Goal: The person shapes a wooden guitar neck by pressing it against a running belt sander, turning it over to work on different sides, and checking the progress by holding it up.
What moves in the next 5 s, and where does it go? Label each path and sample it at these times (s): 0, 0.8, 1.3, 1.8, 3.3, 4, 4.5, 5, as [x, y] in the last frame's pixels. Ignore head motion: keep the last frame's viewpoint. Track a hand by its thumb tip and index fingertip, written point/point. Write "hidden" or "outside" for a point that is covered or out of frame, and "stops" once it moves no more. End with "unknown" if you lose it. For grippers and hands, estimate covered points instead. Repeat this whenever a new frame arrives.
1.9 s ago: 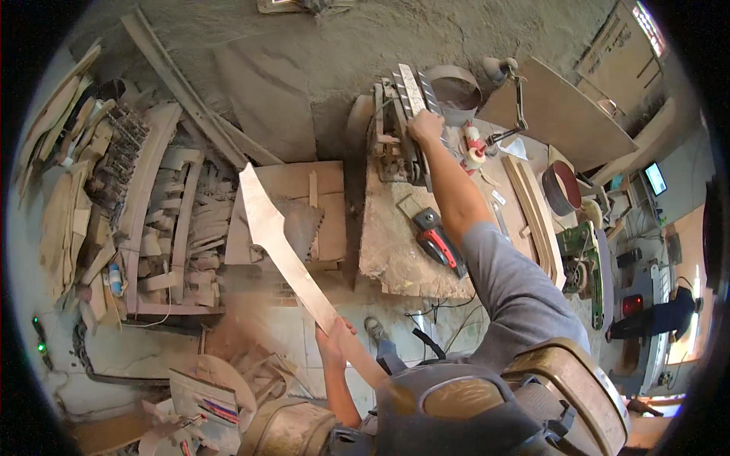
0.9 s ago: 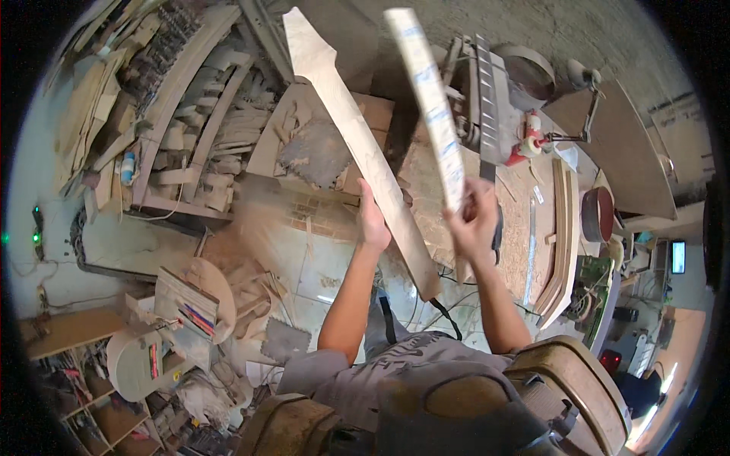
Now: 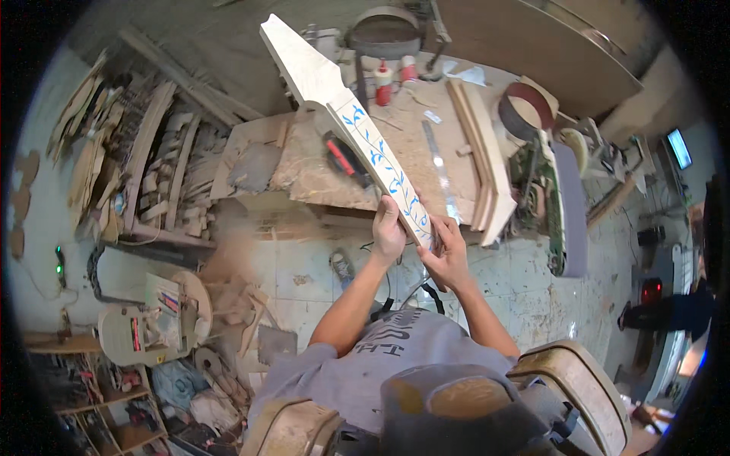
pale guitar neck with pointed headstock: [367, 160] [495, 189] [487, 197] [475, 180] [407, 225] [415, 209] [422, 209] [426, 212]
fretboard with blue vine inlay: [386, 169] [501, 210] [494, 217] [485, 180] [422, 225] [431, 227] [437, 228] [441, 232]
left hand: [380, 196]/[407, 178] [491, 231]/[515, 231] [484, 238]/[511, 237] [462, 148]/[489, 153] [312, 179]/[362, 169] [419, 250]/[455, 229] [425, 251]/[465, 250] [440, 258]/[475, 263]
right hand: [421, 250]/[430, 216] [483, 292]/[506, 270] [481, 296]/[504, 274] [501, 261]/[499, 240] [495, 296]/[515, 264] [464, 312]/[478, 286] [466, 309]/[481, 287] [467, 303]/[484, 285]

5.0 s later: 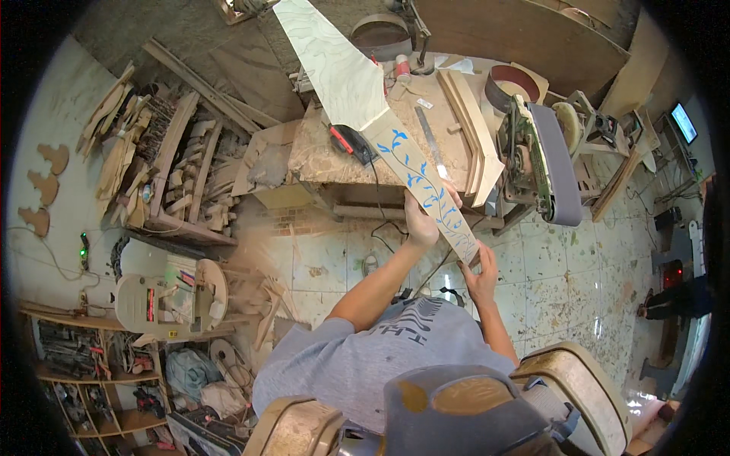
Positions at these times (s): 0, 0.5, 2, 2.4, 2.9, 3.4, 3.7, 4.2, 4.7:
pale guitar neck with pointed headstock: [405, 162] [407, 158] [446, 157] [452, 159] stops
fretboard with blue vine inlay: [421, 179] [426, 181] [445, 192] [450, 196] [453, 202] stops
left hand: [411, 186]/[446, 192] [416, 182]/[448, 193] [426, 177]/[454, 181] [428, 176]/[460, 180] [436, 176]/[462, 176] [436, 179]/[459, 171] [436, 180]/[459, 172] [431, 179]/[460, 182] [435, 178]/[462, 190]
right hand: [463, 263]/[478, 242] [460, 263]/[478, 242] [438, 152]/[472, 110] [445, 155]/[480, 116] [454, 145]/[480, 127] [452, 143]/[479, 125] [452, 144]/[480, 125] [449, 143]/[480, 127] [457, 142]/[482, 127]

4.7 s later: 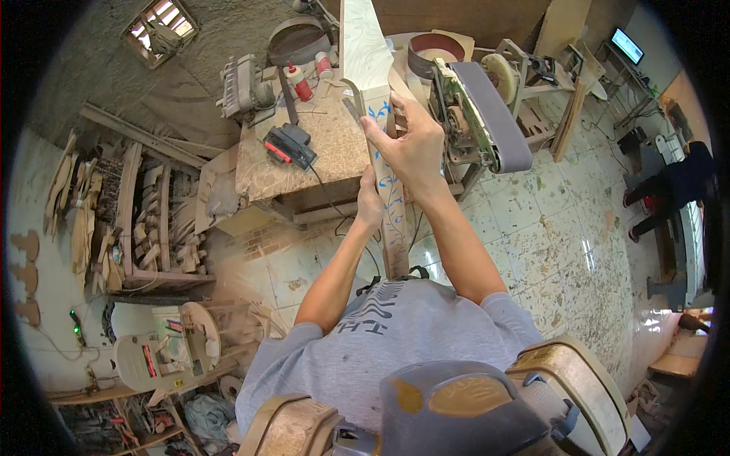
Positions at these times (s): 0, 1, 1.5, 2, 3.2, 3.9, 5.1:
pale guitar neck with pointed headstock: [376, 137] [373, 137] [368, 141] [330, 124] [275, 160] [285, 175] [270, 191]
fretboard with blue vine inlay: [388, 182] [385, 183] [379, 181] [340, 137] [292, 156] [301, 169] [290, 190]
left hand: [363, 163]/[396, 167] [358, 163]/[392, 168] [390, 175]/[394, 179] [338, 116]/[354, 126] [211, 137]/[232, 133] [234, 162]/[248, 160] [276, 174]/[275, 177]
right hand: [369, 121]/[391, 99] [364, 122]/[385, 100] [357, 123]/[379, 103] [403, 122]/[381, 129] [382, 200]/[398, 158] [388, 196]/[396, 153] [387, 230]/[385, 211]

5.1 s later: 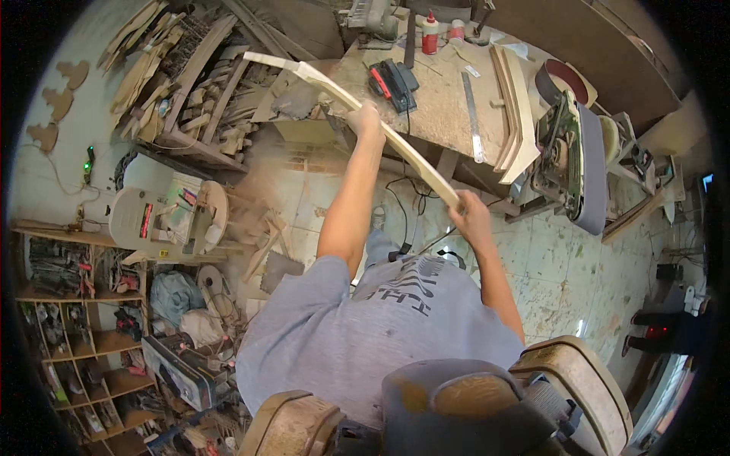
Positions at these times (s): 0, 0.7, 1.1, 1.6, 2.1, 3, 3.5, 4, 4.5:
pale guitar neck with pointed headstock: [363, 114] [396, 89] [433, 90] [456, 91] stops
fretboard with blue vine inlay: [382, 123] [410, 102] [435, 100] [458, 95] stops
rough wooden neck blank with angled head: [521, 108] [521, 108] [521, 108] [521, 108] [521, 108] [519, 104] [530, 135] [580, 181] [609, 202]
left hand: [375, 102]/[372, 104] [412, 78]/[411, 84] [443, 82]/[440, 86] [365, 137]/[367, 143] [345, 142]/[343, 146] [451, 111]/[453, 119] [525, 86]/[529, 94] [584, 128]/[591, 142] [614, 112]/[618, 96]
right hand: [450, 210]/[457, 192] [442, 205]/[449, 171] [427, 209]/[441, 182] [440, 162]/[460, 153] [454, 148]/[471, 148] [504, 168]/[525, 175] [505, 240]/[527, 248] [544, 297]/[548, 272] [607, 309]/[623, 281]

